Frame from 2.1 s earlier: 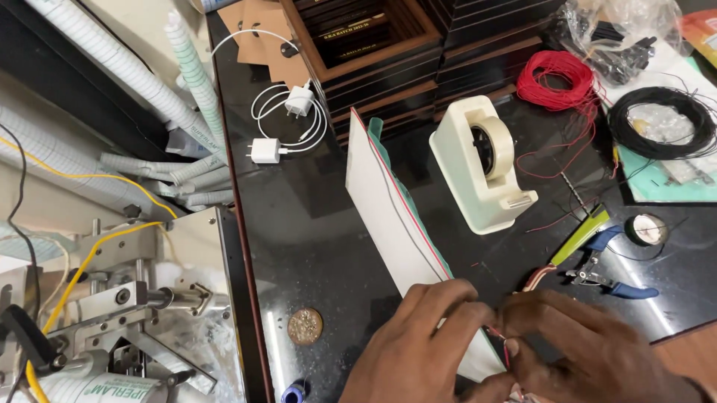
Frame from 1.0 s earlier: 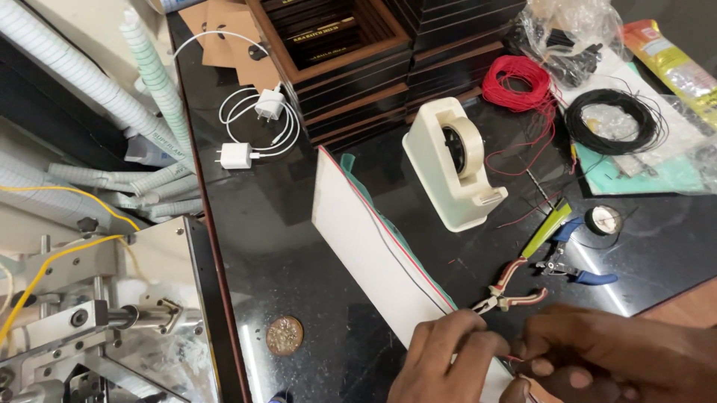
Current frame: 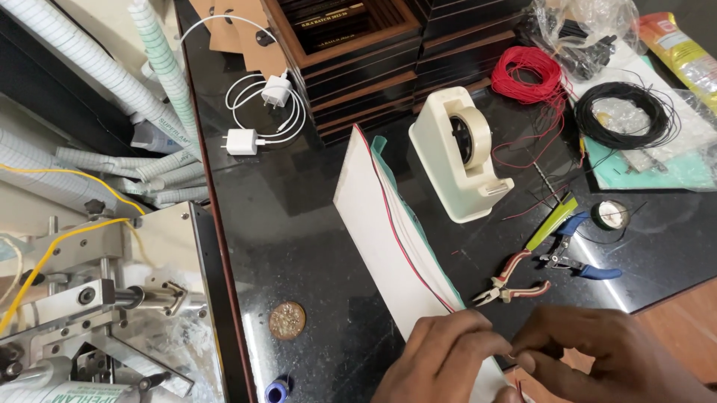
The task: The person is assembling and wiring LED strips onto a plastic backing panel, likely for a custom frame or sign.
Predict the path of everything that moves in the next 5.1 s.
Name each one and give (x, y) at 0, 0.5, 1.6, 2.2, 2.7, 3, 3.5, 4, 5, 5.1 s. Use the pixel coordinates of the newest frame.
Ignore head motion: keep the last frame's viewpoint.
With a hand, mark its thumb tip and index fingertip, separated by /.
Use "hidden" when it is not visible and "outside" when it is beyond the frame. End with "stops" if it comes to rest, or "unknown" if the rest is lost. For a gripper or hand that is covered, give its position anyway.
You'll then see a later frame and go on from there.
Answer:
left hand: (508, 380)/(496, 347) (484, 372)/(493, 355) (493, 385)/(493, 368) (497, 384)/(494, 371) (491, 384)/(499, 377) (495, 387)/(499, 378) (507, 394)/(504, 379) (508, 395)/(503, 378) (508, 398)/(498, 382) (507, 397)/(497, 383)
right hand: (525, 367)/(523, 363) (527, 380)/(525, 367) (531, 400)/(525, 367) (521, 385)/(524, 361) (524, 366)/(529, 367) (519, 368)/(518, 375) (518, 365)/(519, 377) (529, 391)/(532, 372) (525, 396)/(530, 380) (529, 399)/(530, 384)

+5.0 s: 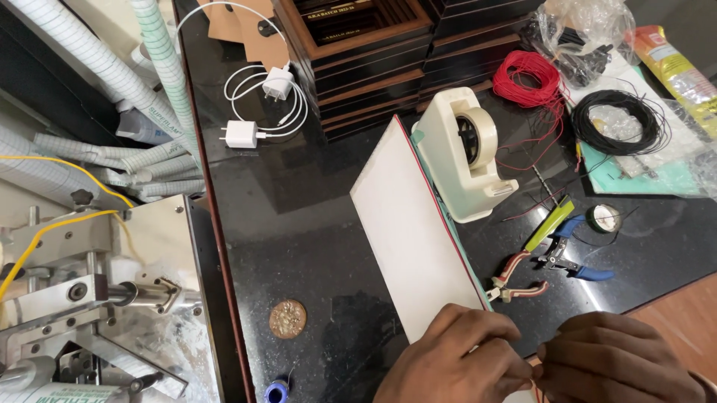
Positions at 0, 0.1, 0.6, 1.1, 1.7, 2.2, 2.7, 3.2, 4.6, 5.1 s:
left hand: (526, 389)/(515, 374) (524, 388)/(514, 375) (532, 386)/(527, 374) (536, 389)/(525, 375) (538, 388)/(529, 379) (535, 390)/(530, 377) (535, 394)/(528, 372) (547, 394)/(536, 378) (527, 391)/(531, 374) (527, 392)/(535, 381)
right hand: (544, 388)/(550, 372) (547, 391)/(549, 376) (540, 381)/(550, 368) (545, 382)/(556, 372) (559, 378)/(558, 379) outside/(557, 375) (552, 393)/(556, 376) (566, 398)/(551, 373) (547, 389)/(557, 383) (567, 391)/(570, 370)

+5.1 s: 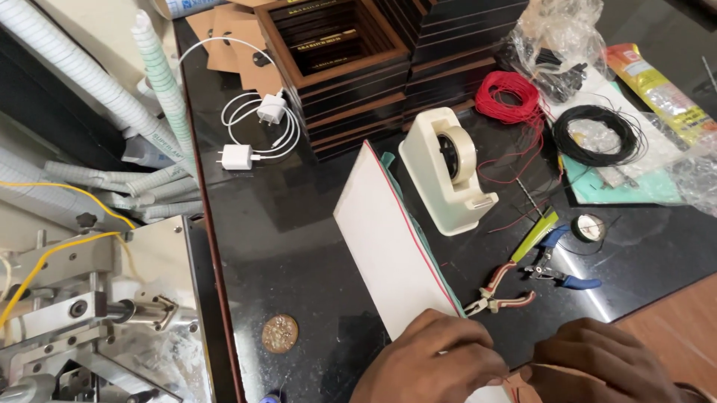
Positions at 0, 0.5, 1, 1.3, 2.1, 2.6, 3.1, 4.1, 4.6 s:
right hand: (536, 386)/(537, 365) (533, 392)/(531, 371) (525, 391)/(527, 382) (523, 376)/(520, 386) (517, 389)/(531, 385) (517, 385)/(524, 386) (536, 385)/(535, 368) (520, 385)/(528, 377) (528, 382)/(524, 378)

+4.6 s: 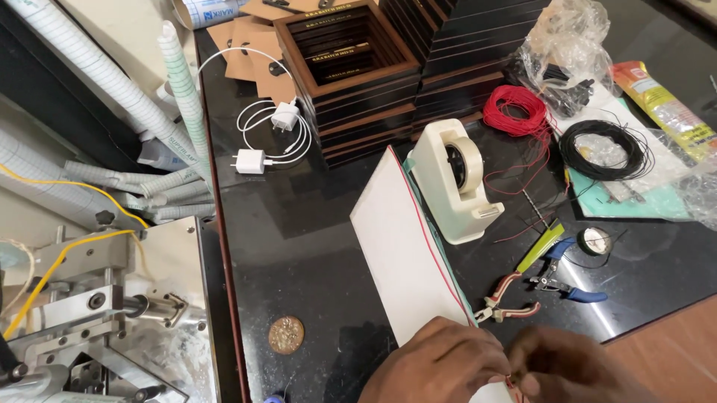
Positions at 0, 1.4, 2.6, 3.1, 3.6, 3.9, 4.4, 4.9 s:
right hand: (527, 385)/(522, 380) (542, 396)/(534, 382) (528, 381)/(522, 384) (522, 386)/(528, 374) (528, 388)/(534, 381) (533, 378)/(536, 388) (537, 398)/(523, 372) (534, 383)/(522, 385)

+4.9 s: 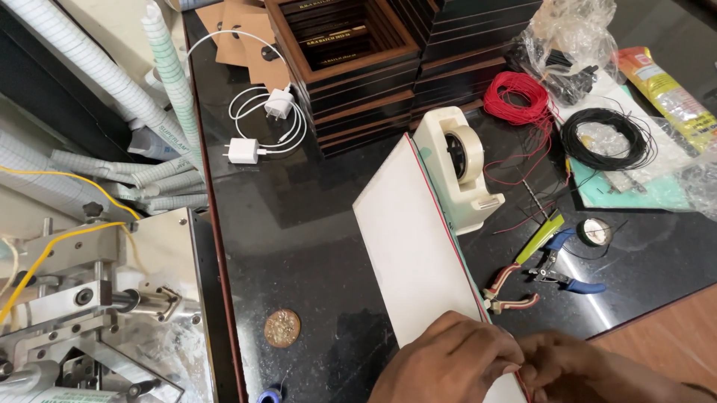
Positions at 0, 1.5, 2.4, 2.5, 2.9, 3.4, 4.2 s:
white plastic panel with red and black wires: (427, 280) (425, 296) (422, 305) (421, 305) (414, 298) (415, 298) (419, 295)
left hand: (503, 373)/(503, 356) (494, 392)/(493, 381) (506, 371)/(515, 361) (508, 369)/(518, 358) (509, 367)/(523, 354) (504, 361)/(509, 350) (518, 355)/(523, 339)
right hand: (536, 378)/(524, 379) (508, 398)/(505, 384) (520, 372)/(513, 343) (519, 370)/(514, 341) (519, 360)/(519, 336) (515, 354)/(506, 322) (517, 344)/(496, 307)

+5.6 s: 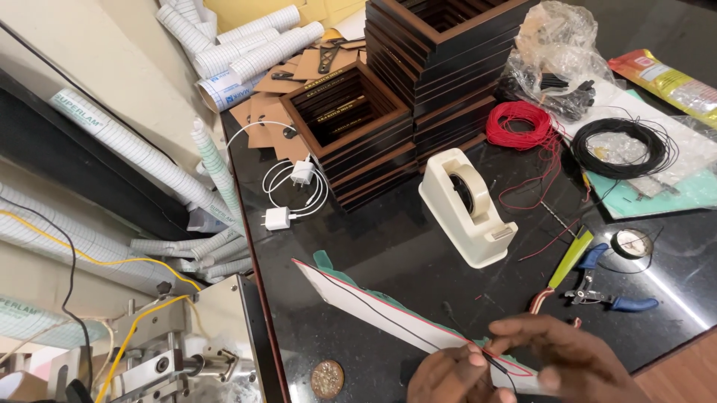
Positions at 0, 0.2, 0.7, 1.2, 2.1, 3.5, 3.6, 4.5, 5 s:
white plastic panel with red and black wires: (421, 336) (423, 338) (412, 339) (413, 350) (425, 337) (434, 315) (439, 312) (416, 321) (425, 321)
left hand: (501, 381)/(472, 355) (511, 385)/(479, 365) (514, 375)/(479, 355) (515, 371)/(483, 360) (518, 369)/(502, 360) (531, 342)/(532, 332) (534, 338)/(535, 326) (533, 344)/(534, 327) (535, 340)/(529, 332)
right hand: (539, 369)/(505, 330) (502, 304)/(468, 301) (440, 317)/(421, 306) (432, 332)/(409, 325) (540, 375)/(519, 335) (532, 364)/(535, 356) (537, 360)/(539, 351) (553, 344)/(544, 322) (576, 350)/(572, 334)

